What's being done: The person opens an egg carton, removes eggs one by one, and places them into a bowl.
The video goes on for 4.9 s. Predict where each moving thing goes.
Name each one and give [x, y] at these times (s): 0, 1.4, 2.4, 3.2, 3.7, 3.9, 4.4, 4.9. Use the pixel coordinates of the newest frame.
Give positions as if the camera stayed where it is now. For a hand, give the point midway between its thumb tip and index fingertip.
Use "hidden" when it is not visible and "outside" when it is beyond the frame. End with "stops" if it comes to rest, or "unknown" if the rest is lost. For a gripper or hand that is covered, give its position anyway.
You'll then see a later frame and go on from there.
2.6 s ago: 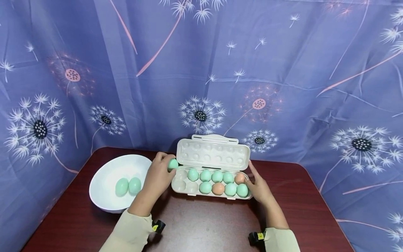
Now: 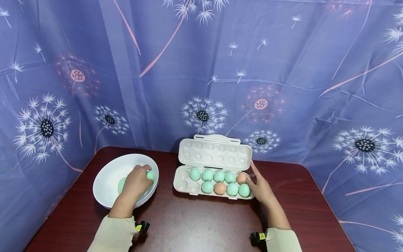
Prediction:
mint green egg: [150, 175] [149, 177] [146, 183] stops
left hand: [153, 176] [153, 173] [181, 170] [194, 173] [199, 173] stops

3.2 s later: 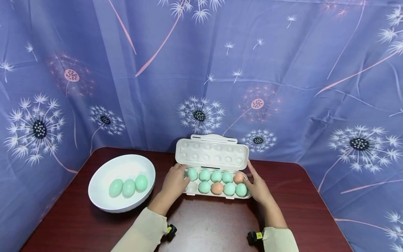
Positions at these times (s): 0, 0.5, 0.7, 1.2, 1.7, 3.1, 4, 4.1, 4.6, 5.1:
mint green egg: [192, 174] [193, 174] [193, 173] [193, 174] [192, 174] [175, 170] [145, 167] [142, 167] [144, 176] [147, 179]
left hand: [191, 173] [196, 173] [196, 173] [196, 174] [195, 174] [180, 169] [148, 165] [145, 166] [148, 175] [150, 178]

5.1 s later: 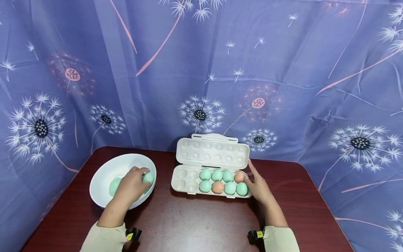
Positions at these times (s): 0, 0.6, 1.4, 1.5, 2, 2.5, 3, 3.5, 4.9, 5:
mint green egg: [148, 178] [148, 180] [147, 181] [147, 181] [145, 181] [142, 181] stops
left hand: [151, 177] [150, 179] [150, 181] [150, 181] [153, 174] [170, 171] [185, 176] [200, 179] [210, 184] [210, 184]

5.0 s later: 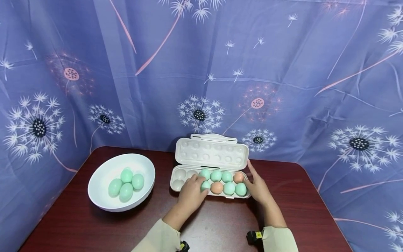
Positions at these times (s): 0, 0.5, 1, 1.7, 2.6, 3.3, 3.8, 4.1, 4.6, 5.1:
mint green egg: [206, 186] [205, 186] [205, 185] [205, 183] [190, 176] [161, 172] [143, 174] [140, 178] [140, 184] [142, 187]
left hand: [209, 184] [209, 185] [209, 185] [208, 182] [193, 176] [164, 169] [146, 170] [144, 175] [143, 183] [146, 187]

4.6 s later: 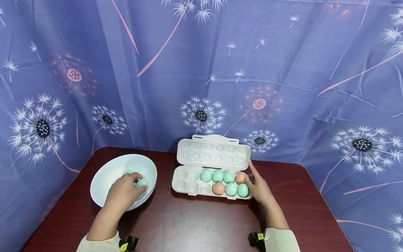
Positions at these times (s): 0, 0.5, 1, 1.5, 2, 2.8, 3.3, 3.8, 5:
left hand: [145, 183] [148, 187] [148, 188] [148, 189] [147, 188] [150, 176] [168, 173] [191, 179] [213, 174]

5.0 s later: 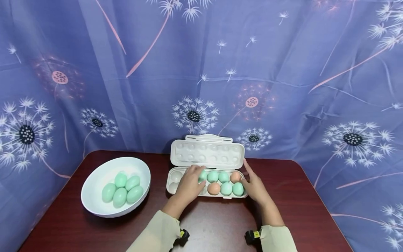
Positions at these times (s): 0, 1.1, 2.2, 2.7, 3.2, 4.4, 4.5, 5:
mint green egg: [203, 176] [201, 177] [201, 176] [194, 174] [185, 173] [148, 161] [145, 161] [139, 166]
left hand: [207, 174] [204, 178] [204, 175] [198, 175] [189, 174] [150, 161] [146, 161] [140, 166]

